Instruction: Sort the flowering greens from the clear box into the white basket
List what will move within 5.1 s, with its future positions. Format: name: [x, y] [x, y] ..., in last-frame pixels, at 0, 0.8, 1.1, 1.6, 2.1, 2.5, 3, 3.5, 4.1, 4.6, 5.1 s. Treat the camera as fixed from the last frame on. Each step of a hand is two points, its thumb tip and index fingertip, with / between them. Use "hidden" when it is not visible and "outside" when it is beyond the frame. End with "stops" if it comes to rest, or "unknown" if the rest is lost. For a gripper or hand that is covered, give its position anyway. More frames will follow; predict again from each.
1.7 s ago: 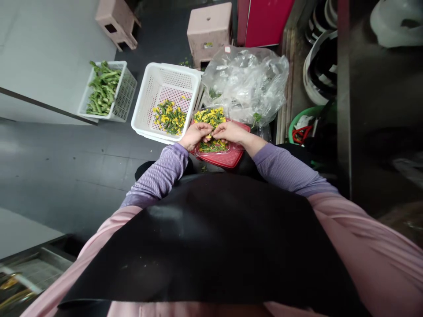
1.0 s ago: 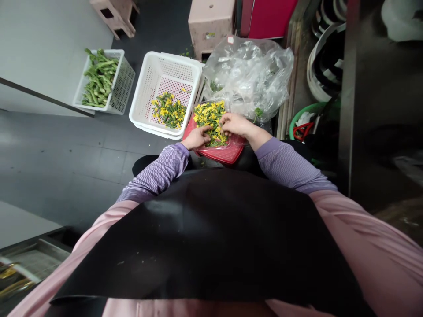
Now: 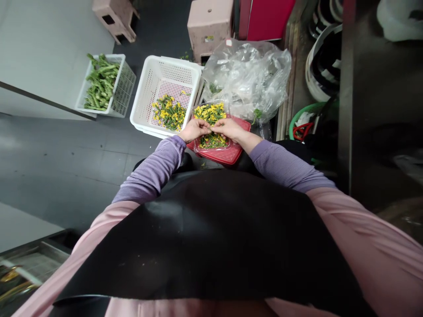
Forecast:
bunch of yellow flowering greens: [217, 131] [221, 130] [224, 128] [216, 133] [226, 124] [220, 128] [222, 127] [228, 123] [220, 130] stops
left hand: [213, 134]/[211, 131] [213, 132]/[213, 132] [213, 126]/[211, 127] [214, 124]/[214, 121] [214, 140]/[213, 139] [215, 128]/[211, 129] [213, 128]/[211, 132] [209, 138]/[209, 137] [213, 128]/[208, 128] [213, 134]/[210, 135] [214, 125]/[209, 129]
right hand: [211, 129]/[215, 130] [218, 126]/[219, 124] [218, 123]/[219, 122] [210, 130]/[214, 130] [221, 118]/[222, 118] [211, 132]/[214, 128] [216, 130]/[215, 126] [218, 117]/[222, 117] [210, 132]/[214, 129] [217, 136]/[216, 134] [210, 131]/[214, 131]

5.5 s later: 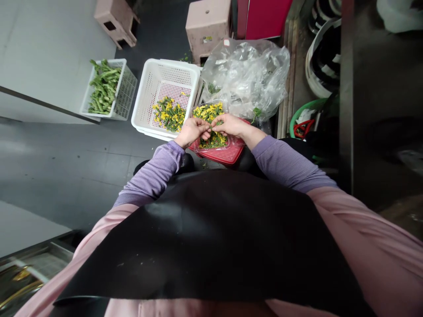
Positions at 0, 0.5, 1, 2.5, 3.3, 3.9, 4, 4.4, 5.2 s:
bunch of yellow flowering greens: [220, 128] [223, 129] [224, 123] [221, 130] [230, 117] [225, 127] [222, 130] [221, 129] [226, 121]
left hand: [212, 127]/[210, 128] [208, 135]/[210, 136] [208, 129]/[207, 130] [211, 138]/[209, 141] [205, 134]/[204, 138] [208, 132]/[206, 132] [209, 129]/[207, 129] [217, 124]/[213, 131] [213, 134]/[210, 140]
right hand: [211, 132]/[212, 129] [215, 132]/[217, 129] [214, 121]/[216, 119] [212, 130]/[220, 131] [218, 108]/[222, 111] [214, 122]/[217, 122] [212, 127]/[215, 127] [209, 123]/[216, 123] [218, 113]/[220, 115]

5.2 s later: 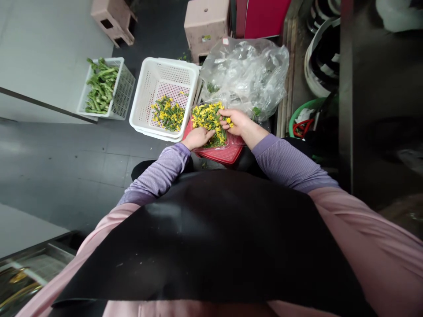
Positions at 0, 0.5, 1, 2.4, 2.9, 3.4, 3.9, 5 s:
bunch of yellow flowering greens: [226, 121] [224, 129] [220, 131] [226, 119] [224, 125] [215, 129] [215, 126] [216, 124]
left hand: [212, 134]/[209, 140] [211, 135]/[207, 138] [209, 128]/[208, 126] [210, 137]/[210, 138] [210, 135]/[210, 134] [209, 128]/[203, 127] [206, 129]/[200, 128] [212, 131]/[209, 132]
right hand: [218, 113]/[220, 114] [212, 122]/[219, 123] [210, 131]/[215, 130] [214, 114]/[221, 113] [213, 118]/[219, 116] [210, 136]/[212, 132] [211, 133]/[211, 130] [210, 123]/[211, 123]

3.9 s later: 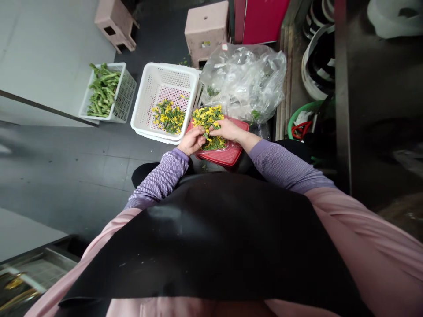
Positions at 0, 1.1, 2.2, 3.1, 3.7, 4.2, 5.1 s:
bunch of yellow flowering greens: [215, 129] [216, 126] [215, 133] [217, 134] [219, 134] [224, 125] [224, 126]
left hand: [206, 131]/[200, 130] [212, 133]/[209, 134] [210, 130]/[206, 130] [207, 132]/[206, 132] [210, 135]/[207, 131] [203, 147]/[207, 148] [210, 131]/[208, 135]
right hand: [211, 135]/[211, 132] [210, 126]/[212, 125] [207, 138]/[213, 135] unknown

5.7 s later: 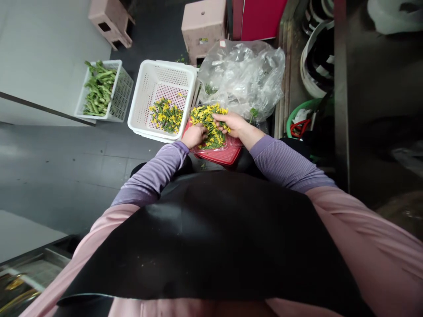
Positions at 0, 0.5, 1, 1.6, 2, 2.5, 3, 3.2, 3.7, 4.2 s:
bunch of yellow flowering greens: [222, 126] [217, 134] [223, 124] [218, 133] [222, 126] [221, 129] [217, 133] [216, 130] [218, 133] [220, 131]
left hand: [206, 137]/[208, 135] [204, 123]/[205, 130] [205, 140]/[207, 139] [210, 123]/[204, 132] [206, 139]/[207, 139] [204, 134]/[201, 134] [211, 133]/[204, 134] [208, 129]/[201, 131] [205, 128]/[202, 128] [210, 132]/[204, 135]
right hand: [208, 116]/[214, 119] [205, 129]/[208, 126] [210, 116]/[213, 117] [207, 130]/[210, 128] [213, 122]/[214, 119] [212, 126]/[214, 123] [209, 130]/[210, 127] stops

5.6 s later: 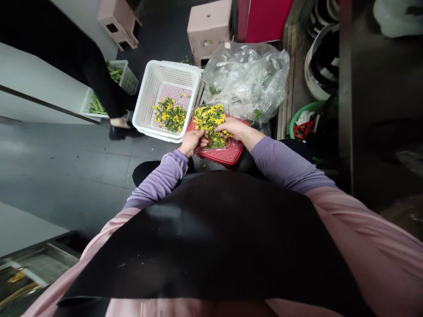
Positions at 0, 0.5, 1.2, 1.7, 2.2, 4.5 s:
bunch of yellow flowering greens: [222, 132] [222, 131] [229, 117] [222, 129] [219, 132] [225, 125]
left hand: [208, 128]/[209, 134] [211, 126]/[212, 127] [216, 139]/[219, 138] [209, 135]/[207, 135] [211, 139]/[211, 132] [216, 138]/[214, 141]
right hand: [213, 133]/[212, 128] [211, 131]/[212, 125] [218, 113]/[222, 111] [212, 131]/[215, 125] [209, 136]/[210, 128] [214, 121]/[218, 121]

